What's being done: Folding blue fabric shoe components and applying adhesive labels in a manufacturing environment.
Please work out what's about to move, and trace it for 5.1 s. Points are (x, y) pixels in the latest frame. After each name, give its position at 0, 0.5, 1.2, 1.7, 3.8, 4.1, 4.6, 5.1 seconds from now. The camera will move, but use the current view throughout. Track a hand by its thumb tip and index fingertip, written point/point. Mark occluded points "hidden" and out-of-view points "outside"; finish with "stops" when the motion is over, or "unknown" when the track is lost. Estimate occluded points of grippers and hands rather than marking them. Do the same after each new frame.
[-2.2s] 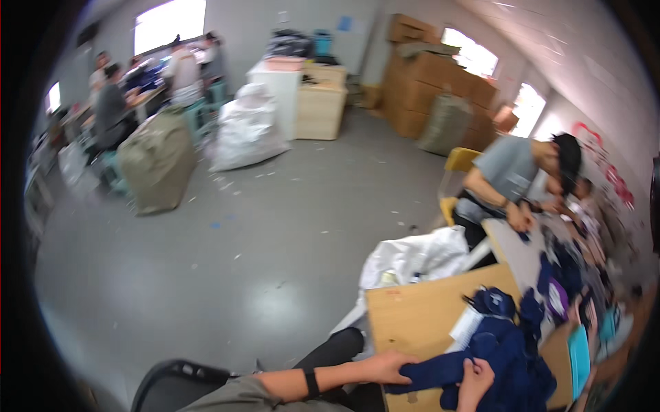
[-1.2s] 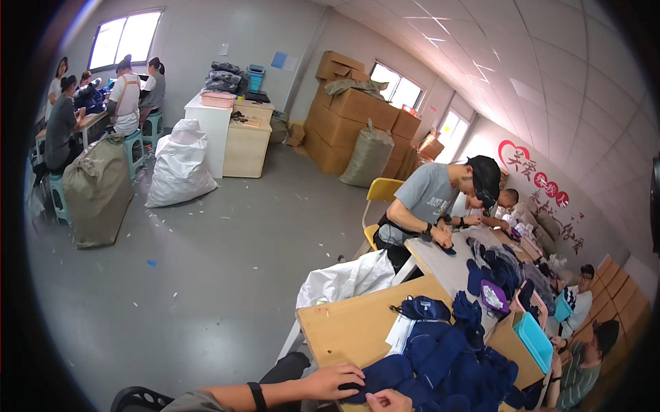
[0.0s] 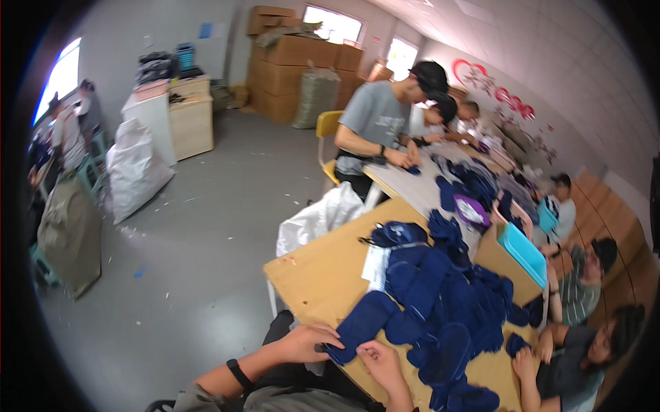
navy blue fabric sock: (362, 324) (365, 323) (378, 323) hidden (364, 322) stops
left hand: (327, 354)/(340, 346) (338, 361)/(347, 348) (353, 351)/(354, 342) (358, 341)/(356, 335) (329, 351)/(335, 345) (328, 344)/(333, 339) (335, 339)/(333, 335) (333, 339)/(341, 339)
right hand: (358, 350)/(359, 351) (342, 362)/(349, 343) (360, 350)/(361, 345) (363, 341)/(365, 336) (342, 357)/(349, 351) (341, 349)/(345, 347) (348, 341)/(351, 337) (347, 337)/(352, 338)

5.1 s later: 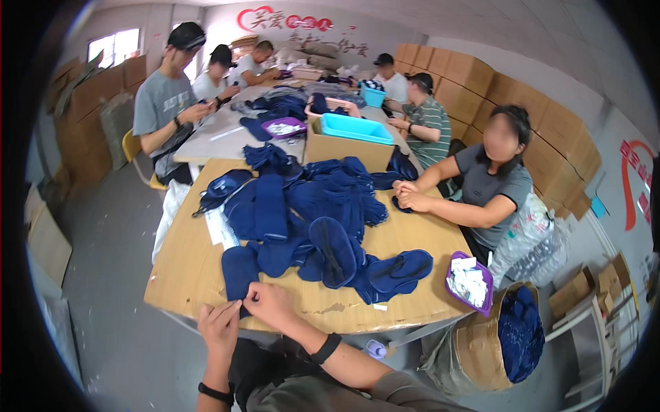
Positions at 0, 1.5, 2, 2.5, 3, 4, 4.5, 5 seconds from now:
right hand: (245, 300)/(251, 298) (257, 307)/(255, 299) (255, 304)/(257, 303) (249, 296)/(256, 300) (248, 294)/(254, 294) (251, 311)/(248, 299) stops

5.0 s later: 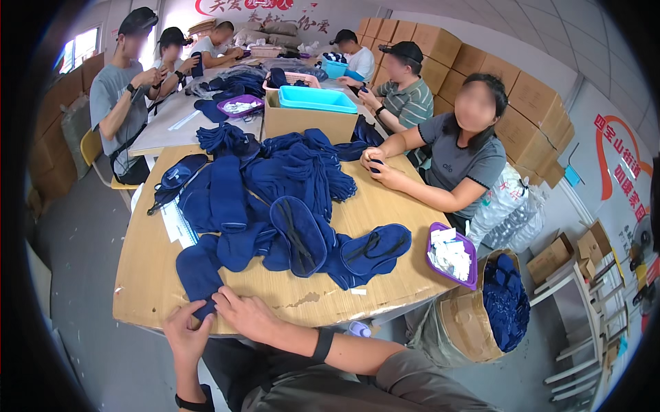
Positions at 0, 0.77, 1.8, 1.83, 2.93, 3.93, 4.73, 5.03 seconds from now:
left hand: (207, 318)/(198, 306) (201, 306)/(195, 299) (203, 312)/(195, 304) (203, 312)/(195, 305) (201, 324)/(196, 314) stops

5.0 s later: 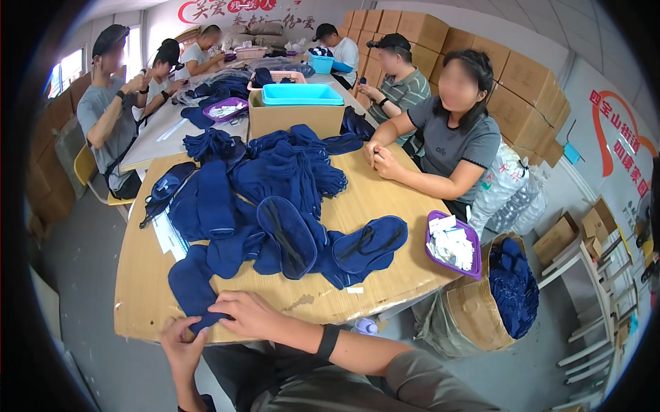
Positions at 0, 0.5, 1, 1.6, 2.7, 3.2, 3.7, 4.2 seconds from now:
left hand: (203, 332)/(194, 320) (199, 330)/(193, 319) (200, 331)/(194, 319) (199, 323)/(194, 315) (199, 326)/(195, 313) (202, 318)/(194, 308) (202, 317)/(196, 311) (203, 312)/(197, 308)
right hand: (225, 319)/(214, 308) (231, 316)/(216, 307) (231, 317)/(219, 307) (220, 314)/(217, 303) (212, 299)/(212, 294) (212, 314)/(208, 304) stops

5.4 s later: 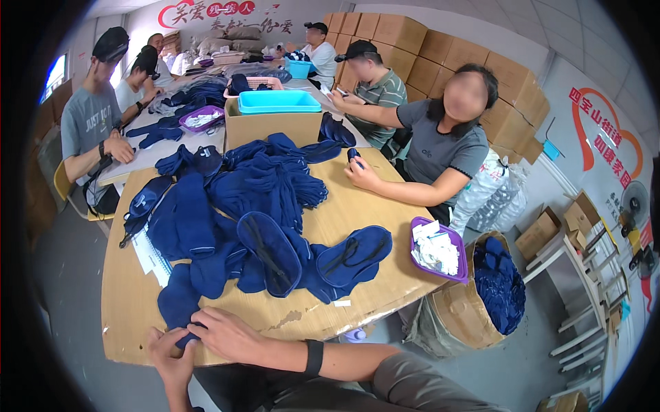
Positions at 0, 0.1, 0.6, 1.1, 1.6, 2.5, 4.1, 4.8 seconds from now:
navy blue fabric sock: (178, 306) (178, 305) (181, 310) (186, 306) (186, 324) (182, 319) (188, 319) (191, 332)
left hand: (191, 347)/(184, 334) (191, 346)/(183, 333) (194, 354)/(186, 342) (203, 340)/(193, 330) (206, 359)/(196, 346) (195, 359)/(185, 351) (198, 372)/(207, 368) (216, 368)/(213, 355)
right hand: (205, 340)/(197, 329) (205, 341)/(198, 329) (209, 348)/(202, 332) (223, 338)/(211, 327) (227, 346)/(211, 338) (212, 341)/(212, 337) (208, 356)/(198, 343) (233, 372)/(221, 366)

